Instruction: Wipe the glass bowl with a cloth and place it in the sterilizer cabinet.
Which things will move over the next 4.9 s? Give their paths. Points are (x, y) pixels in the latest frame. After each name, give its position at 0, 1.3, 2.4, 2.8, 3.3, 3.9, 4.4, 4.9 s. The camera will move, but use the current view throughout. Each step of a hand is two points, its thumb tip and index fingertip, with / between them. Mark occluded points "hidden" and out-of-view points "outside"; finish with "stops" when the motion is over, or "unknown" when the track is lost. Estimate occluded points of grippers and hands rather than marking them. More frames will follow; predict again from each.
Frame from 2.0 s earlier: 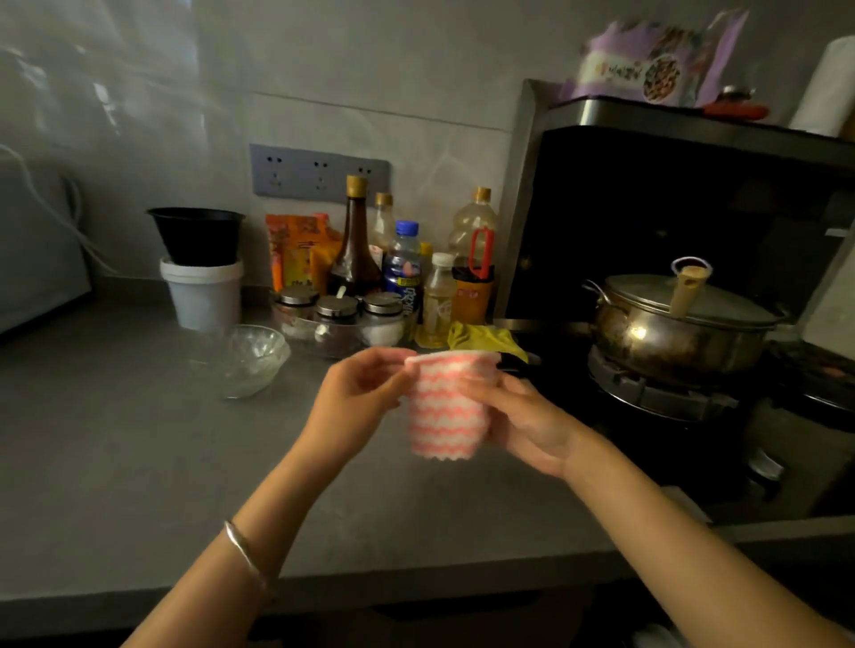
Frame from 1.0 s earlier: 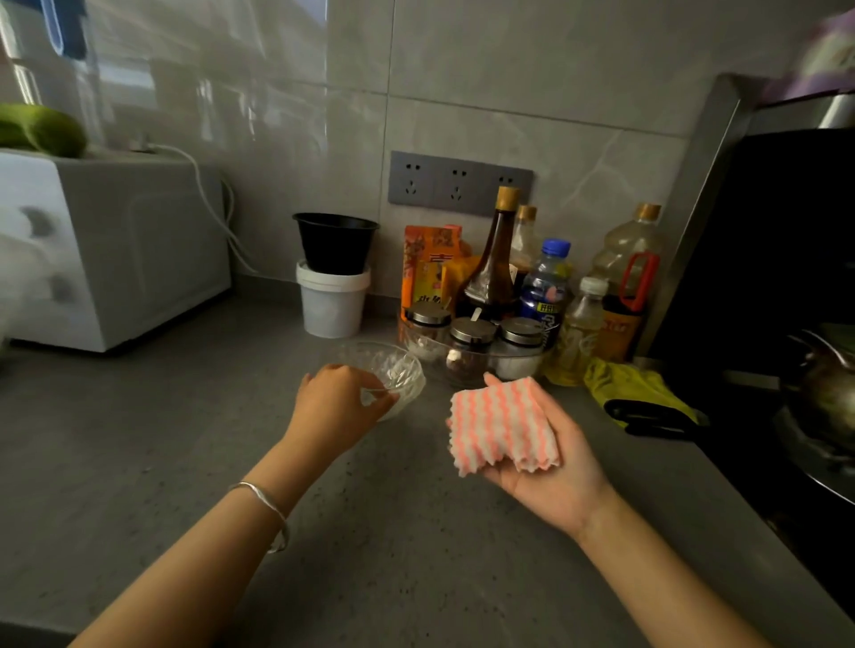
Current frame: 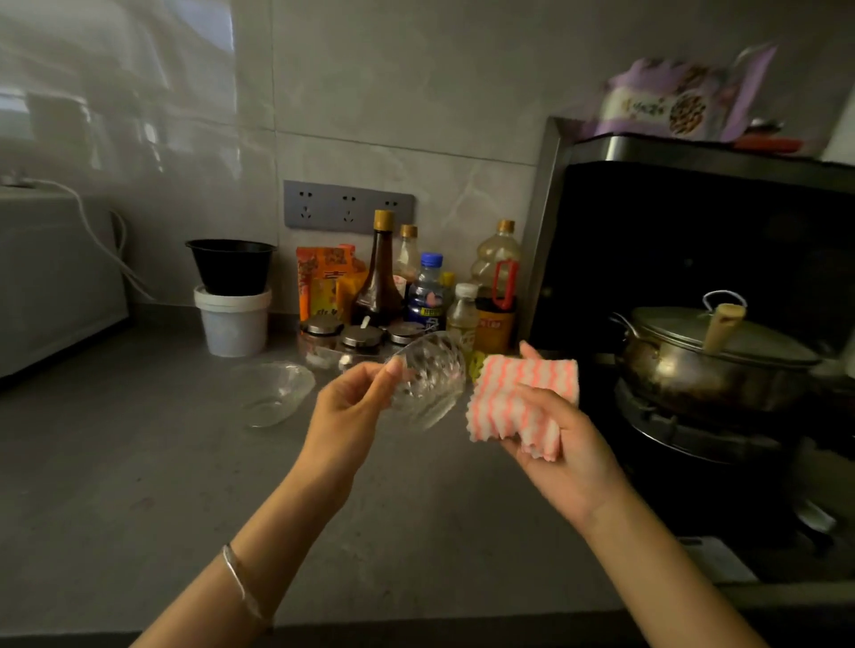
pink and white striped cloth: (524, 401) (525, 421) (542, 430) (488, 433) (508, 421) (525, 418) (533, 413) (468, 415)
round cut-glass bowl: (425, 381) (498, 420) (495, 439) (457, 442) (452, 425) (461, 415) (475, 429) (463, 438)
left hand: (396, 362)/(409, 384) (449, 353)/(465, 414) (432, 358)/(459, 409) (414, 361)/(420, 422) (380, 353)/(394, 420) (386, 367)/(451, 399) (426, 333)/(430, 408) (420, 354)/(449, 430)
right hand: (513, 386)/(514, 341) (536, 379)/(515, 334) (519, 363)/(525, 411) (506, 395)/(467, 368) (517, 367)/(482, 335) (519, 353)/(478, 355) (518, 342)/(487, 375) (484, 361)/(452, 328)

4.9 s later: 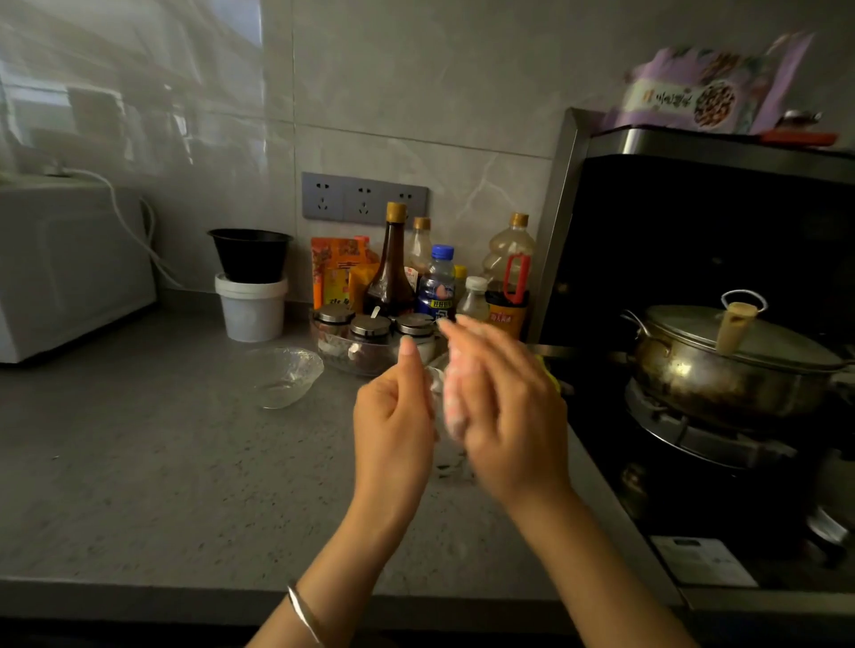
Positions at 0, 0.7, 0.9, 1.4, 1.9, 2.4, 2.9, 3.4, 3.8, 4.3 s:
pink and white striped cloth: (454, 401) (508, 409) (517, 416) (503, 409) (483, 398) (496, 398) (515, 401) (428, 427) (462, 427) (504, 407)
round cut-glass bowl: (444, 421) (445, 410) (453, 420) (457, 435) (446, 427) (452, 427) (453, 424) (423, 398) (432, 412) (443, 435)
left hand: (410, 340)/(436, 415) (366, 344)/(398, 409) (369, 358)/(407, 421) (420, 351)/(416, 420) (402, 352)/(420, 417) (402, 354)/(407, 429) (396, 334)/(434, 393) (403, 348)/(430, 411) (383, 343)/(400, 419) (381, 366)/(405, 436)
right hand: (470, 349)/(444, 317) (496, 349)/(470, 341) (507, 363)/(469, 367) (505, 355)/(477, 405) (486, 345)/(446, 332) (493, 338)/(459, 368) (496, 342)/(507, 415) (431, 417)/(433, 343) (479, 390)/(476, 317) (502, 343)/(467, 384)

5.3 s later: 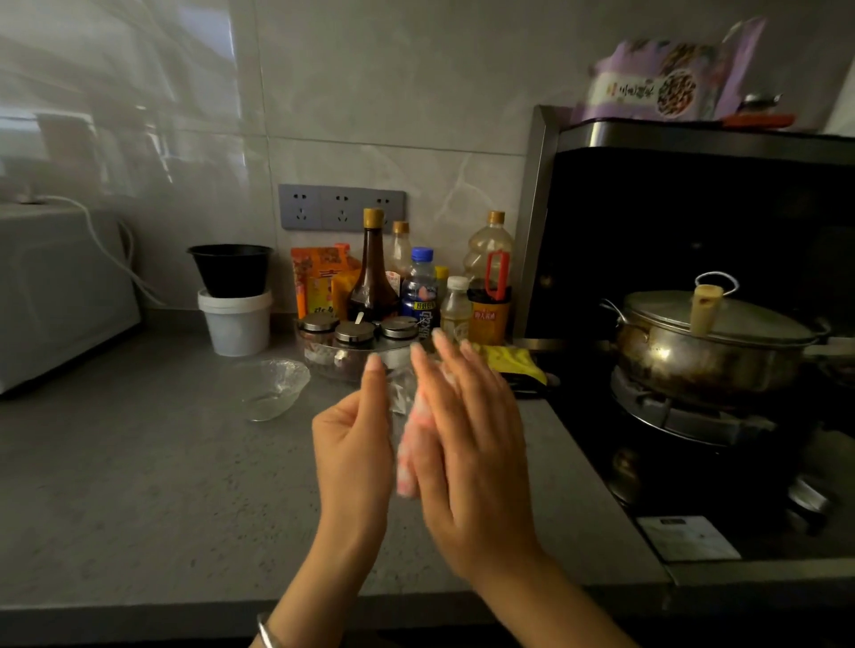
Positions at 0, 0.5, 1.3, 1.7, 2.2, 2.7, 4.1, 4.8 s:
pink and white striped cloth: (415, 441) (418, 435) (474, 425) (433, 439) (454, 437) (496, 422) (401, 511) (423, 487)
round cut-glass bowl: (405, 408) (408, 413) (431, 450) (413, 437) (416, 424) (433, 425) (432, 429) (429, 434)
left hand: (380, 359)/(400, 432) (375, 357)/(391, 435) (370, 351)/(420, 398) (366, 365)/(382, 434) (353, 357)/(383, 422) (361, 373)/(392, 391) (376, 409)/(388, 367) (383, 410)/(400, 370)
right hand: (416, 415)/(413, 344) (431, 387)/(417, 329) (460, 357)/(478, 436) (447, 407)/(432, 350) (472, 391)/(466, 328) (505, 360)/(464, 362) (351, 550)/(352, 432) (400, 540)/(374, 429)

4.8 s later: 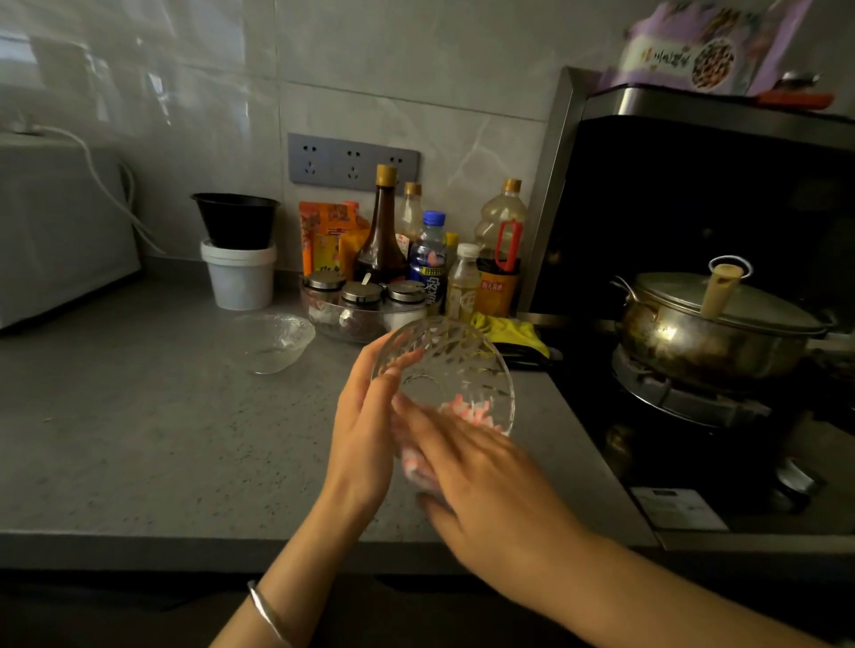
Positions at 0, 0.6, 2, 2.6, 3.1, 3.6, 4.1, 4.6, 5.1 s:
pink and white striped cloth: (434, 441) (458, 444) (464, 426) (434, 435) (428, 435) (434, 440) (432, 427) (442, 443) (468, 390)
round cut-glass bowl: (442, 390) (475, 385) (443, 400) (457, 378) (455, 370) (454, 380) (453, 374) (435, 397) (456, 431)
left hand: (399, 362)/(416, 326) (434, 379)/(452, 336) (419, 389)/(439, 346) (436, 379)/(444, 346) (430, 377)/(447, 343) (439, 366)/(446, 334) (451, 393)/(445, 344) (389, 357)/(434, 356) (419, 369)/(461, 377)
right hand: (407, 490)/(389, 381) (447, 446)/(420, 427) (453, 464)/(427, 445) (420, 445)/(407, 421) (421, 444)/(405, 414) (415, 442)/(402, 422) (411, 427)/(398, 405) (431, 514)/(407, 415) (480, 479)/(454, 372)

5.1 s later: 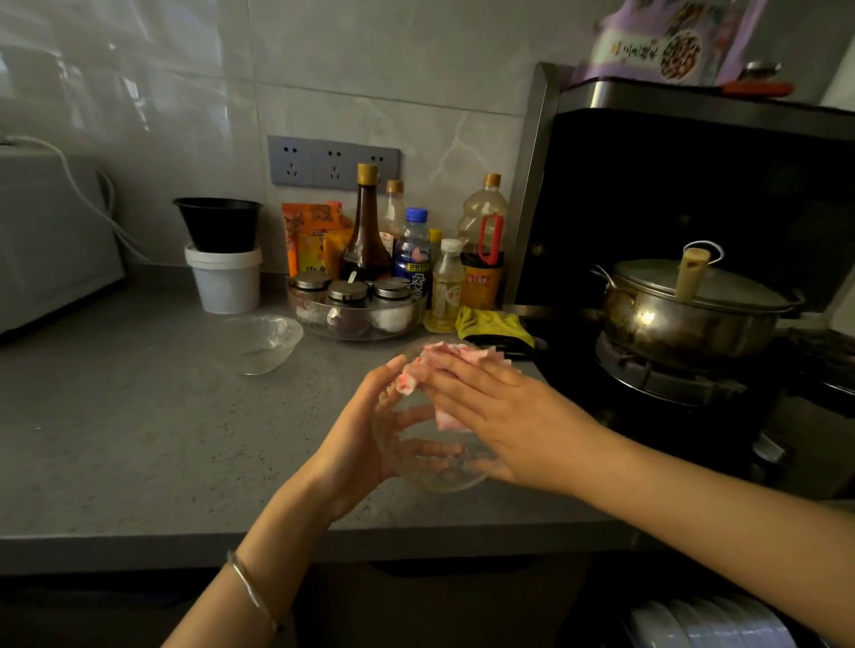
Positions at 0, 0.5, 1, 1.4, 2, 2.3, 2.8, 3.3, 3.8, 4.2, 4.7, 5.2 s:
pink and white striped cloth: (452, 378) (441, 410) (402, 443) (428, 411) (498, 341) (442, 364) (433, 373) (451, 381) (419, 392) (505, 368) (548, 451) (565, 457)
round cut-glass bowl: (441, 417) (420, 394) (413, 401) (404, 416) (435, 409) (414, 385) (417, 369) (417, 370) (443, 359) (464, 400) (468, 405) (652, 468)
left hand: (403, 359)/(445, 366) (370, 351)/(423, 357) (361, 366)/(413, 367) (368, 350)/(405, 343) (387, 348)/(438, 364) (380, 327)/(428, 346) (372, 329)/(433, 350) (363, 328)/(391, 354) (389, 335)/(415, 341) (412, 347)/(430, 373) (421, 353)/(429, 383) (632, 405)/(635, 429)
right hand: (467, 463)/(438, 361) (390, 488)/(399, 385) (392, 483)/(363, 420) (410, 441)/(395, 391) (479, 354)/(463, 315) (416, 365)/(403, 298) (428, 367)/(435, 300) (443, 385)/(460, 316) (398, 413)/(419, 330) (493, 332)/(467, 330) (542, 431)/(533, 416) (734, 402)/(641, 384)

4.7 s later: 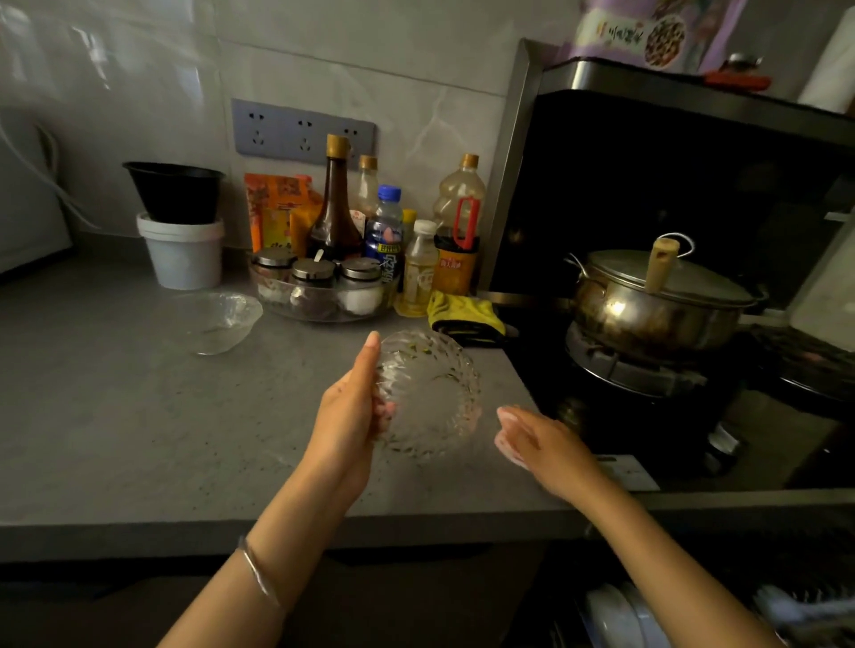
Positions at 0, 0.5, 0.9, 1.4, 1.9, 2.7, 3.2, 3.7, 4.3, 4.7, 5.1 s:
pink and white striped cloth: (510, 441) (526, 447) (540, 451) (540, 451) (540, 451) (540, 451) (540, 451) (540, 451) (541, 449) (530, 442) (499, 430)
round cut-glass bowl: (425, 393) (606, 461) (829, 615) outside outside outside outside outside hidden hidden hidden
left hand: (379, 336)/(386, 368) (590, 396)/(594, 420) (831, 551)/(817, 581) outside/(763, 613) outside/(741, 640) outside outside/(742, 624) (746, 555)/(754, 514) (512, 459)/(523, 437) (510, 446)/(522, 430) (507, 348)/(519, 339)
right hand: (505, 420)/(498, 405) (690, 395)/(602, 375) outside/(833, 573) outside outside outside (779, 629)/(770, 612) (759, 531)/(756, 497) (543, 479)/(542, 454) (556, 454)/(553, 448) (517, 399)/(512, 389)

